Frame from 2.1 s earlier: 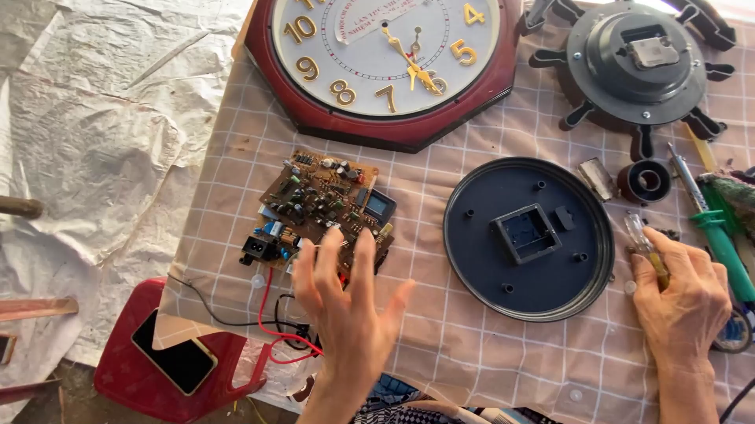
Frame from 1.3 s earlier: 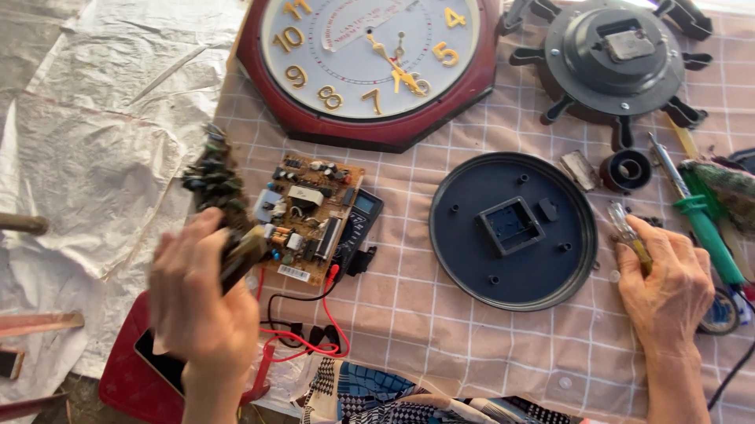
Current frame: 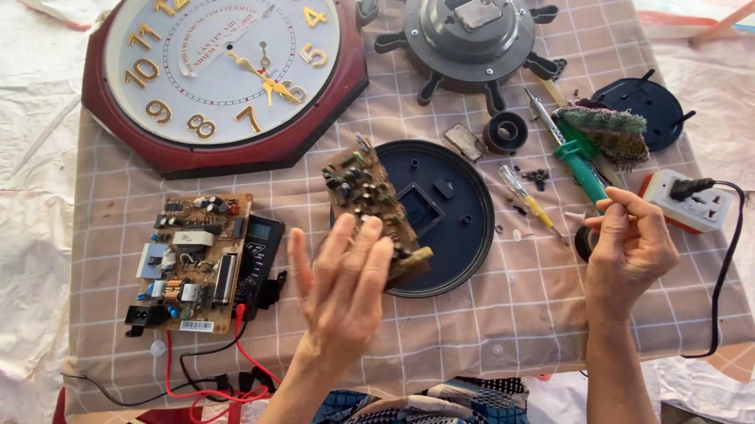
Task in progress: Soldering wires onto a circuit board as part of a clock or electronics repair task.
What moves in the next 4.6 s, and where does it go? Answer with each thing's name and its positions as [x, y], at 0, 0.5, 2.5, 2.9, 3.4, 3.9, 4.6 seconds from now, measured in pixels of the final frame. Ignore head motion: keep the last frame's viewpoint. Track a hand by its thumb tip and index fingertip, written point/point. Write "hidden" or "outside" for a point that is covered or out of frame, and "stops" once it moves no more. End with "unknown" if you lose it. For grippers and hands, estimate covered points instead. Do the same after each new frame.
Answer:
long brown circuit board: [375, 212] [407, 223] [394, 255] [394, 255] [405, 232] [405, 223] [405, 223]
green soldering iron: [572, 155] [572, 155] [544, 253] [616, 257] [553, 278] [565, 247] [559, 233]
thin pale wire: [368, 302] [366, 266] [366, 266] [366, 266] [366, 266] [420, 262] [383, 253]
left hand: [389, 247]/[389, 241] [423, 268]/[434, 256] [401, 211]/[391, 221] [352, 187]/[342, 156] [347, 193]/[342, 199] [417, 264]/[398, 266] [407, 295]/[395, 298]
right hand: [619, 202]/[609, 194] [674, 214]/[666, 200] [551, 323]/[558, 246] [635, 274]/[612, 252] [577, 276]/[564, 268] [583, 244]/[573, 236] [534, 235]/[539, 225]

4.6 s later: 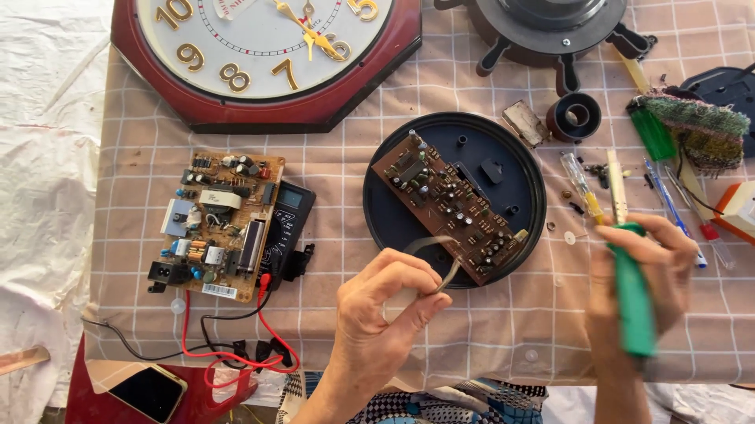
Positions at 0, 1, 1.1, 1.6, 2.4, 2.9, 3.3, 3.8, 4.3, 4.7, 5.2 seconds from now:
green soldering iron: [625, 241] [630, 209] [642, 207] [626, 216] [615, 219] stops
thin pale wire: [427, 244] [416, 253] [416, 252] [434, 253] [427, 264] [425, 267] [421, 266] [426, 272] [422, 272] [434, 275] [425, 277]
left hand: [450, 294]/[436, 297] [434, 297]/[428, 285] [432, 294]/[427, 284] [443, 287]/[437, 277] [522, 321]/[517, 319] [497, 309]/[492, 307] [499, 311]/[494, 307] [478, 336]/[473, 340] [483, 336]/[476, 339] [478, 325]/[469, 323] [485, 331]/[481, 334]
right hand: [598, 240]/[608, 231] [611, 225]/[644, 192] [668, 223]/[656, 199] [660, 230]/[600, 216] [531, 312]/[519, 300] [509, 310]/[512, 313] [511, 306]/[510, 310] [483, 334]/[479, 340] [492, 334]/[491, 338] [496, 332]/[492, 333] [503, 336]/[499, 323]

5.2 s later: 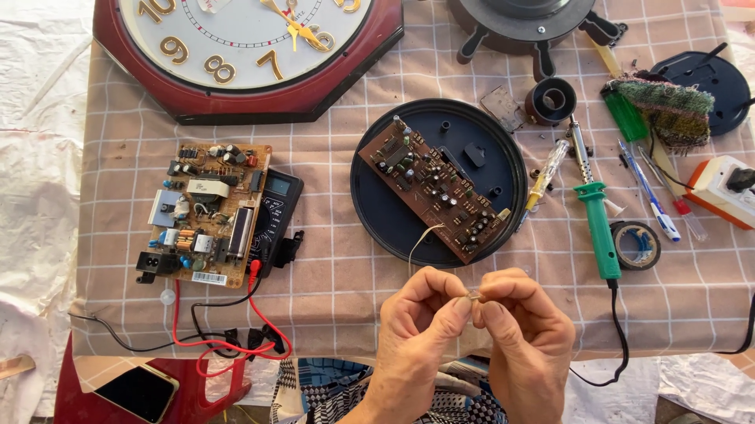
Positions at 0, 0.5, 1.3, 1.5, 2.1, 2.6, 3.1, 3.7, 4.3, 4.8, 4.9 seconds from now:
thin pale wire: [412, 253] [402, 251] [407, 253] [409, 253] [407, 252] [412, 254] [404, 254] [397, 253] [395, 255] [393, 253] [399, 254]
left hand: [470, 300]/[467, 304] [476, 305]/[469, 309] [472, 301]/[466, 307] [464, 299]/[459, 303] [465, 305]/[459, 310] [456, 299]/[452, 303] [453, 303]/[446, 307] [447, 302]/[441, 308] [451, 310]/[446, 314] [438, 306]/[431, 313] [437, 300]/[431, 303]
right hand: [488, 306]/[484, 295] [482, 305]/[482, 306] [482, 305]/[485, 306] [490, 302]/[486, 298] [491, 290]/[495, 309] [478, 297]/[478, 300] [482, 297]/[488, 286] [488, 291]/[493, 296] [463, 302]/[459, 290] [474, 305]/[471, 308] [468, 320]/[464, 296]

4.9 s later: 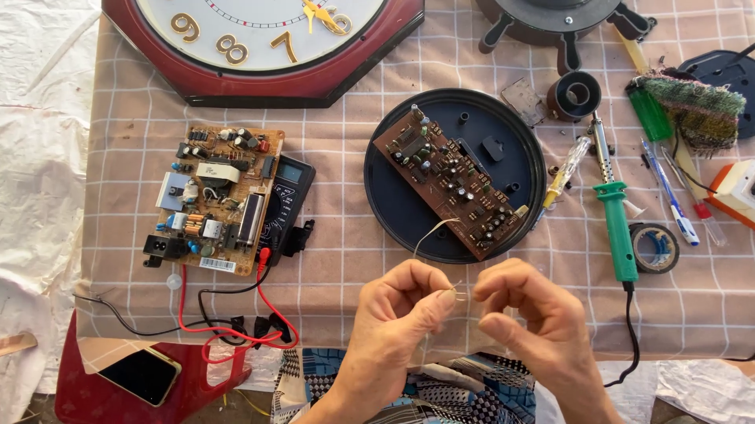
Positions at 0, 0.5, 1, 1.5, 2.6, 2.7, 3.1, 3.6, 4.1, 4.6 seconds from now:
thin pale wire: [416, 247] [417, 247] [406, 241] [362, 201] [387, 232] [386, 233] [375, 234] [376, 232] [377, 233] [402, 211]
left hand: [454, 295]/[447, 299] [467, 302]/[459, 305] [453, 296]/[446, 301] [429, 254]/[425, 255] [455, 286]/[450, 291] [456, 288]/[451, 290] [451, 293]/[447, 295] [445, 272]/[441, 278] [449, 278]/[445, 284] [423, 234]/[425, 241]
right hand: [485, 317]/[480, 293] [474, 304]/[477, 304] [509, 272]/[513, 248] [497, 260]/[509, 236] [461, 303]/[467, 278] [462, 295]/[470, 281] [458, 295]/[465, 292] [468, 274]/[467, 270] [465, 288]/[468, 297] [462, 254]/[481, 222]

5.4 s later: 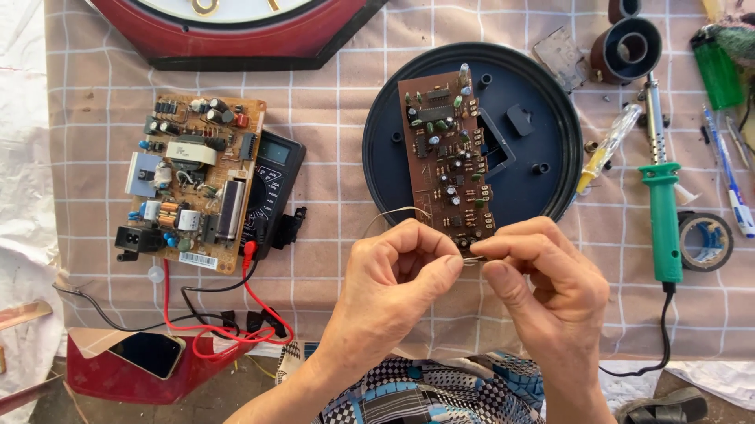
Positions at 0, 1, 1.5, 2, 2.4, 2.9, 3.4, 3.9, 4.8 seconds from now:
thin pale wire: [375, 219] [350, 241] [409, 208] [376, 201] [370, 206] [371, 204] [333, 235] [332, 229] [333, 223]
left hand: [459, 261]/[458, 267] [454, 286]/[454, 290] [430, 237]/[432, 249] [436, 224]/[433, 236] [437, 227]/[435, 240] [435, 226]/[435, 240] [431, 225]/[433, 244] stops
right hand: [482, 264]/[479, 248] [473, 272]/[478, 289] [488, 250]/[503, 221] [482, 257]/[491, 227] stops

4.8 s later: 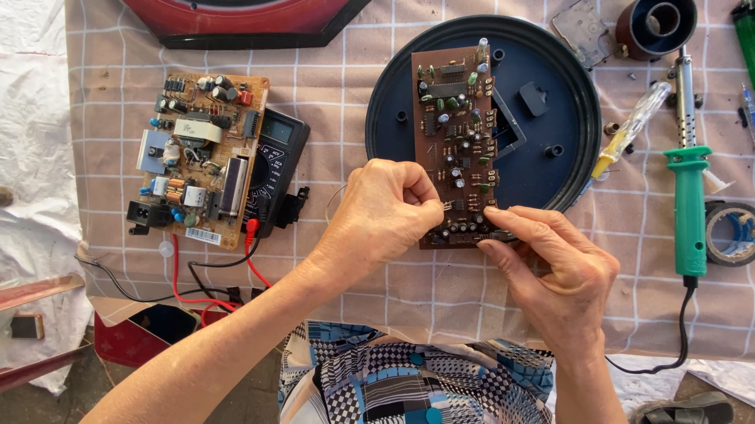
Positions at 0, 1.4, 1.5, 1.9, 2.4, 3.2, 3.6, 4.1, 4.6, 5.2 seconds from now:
thin pale wire: [332, 200] [343, 189] [345, 186] [345, 186] [342, 187] [344, 185] [345, 188] [344, 194] [332, 192] [329, 197]
left hand: [428, 207]/[436, 219] [435, 204]/[450, 212] [434, 204]/[450, 212] [435, 203]/[455, 204] [434, 200]/[441, 209] [434, 207]/[439, 210] [439, 214]/[447, 205] [432, 215]/[439, 219] stops

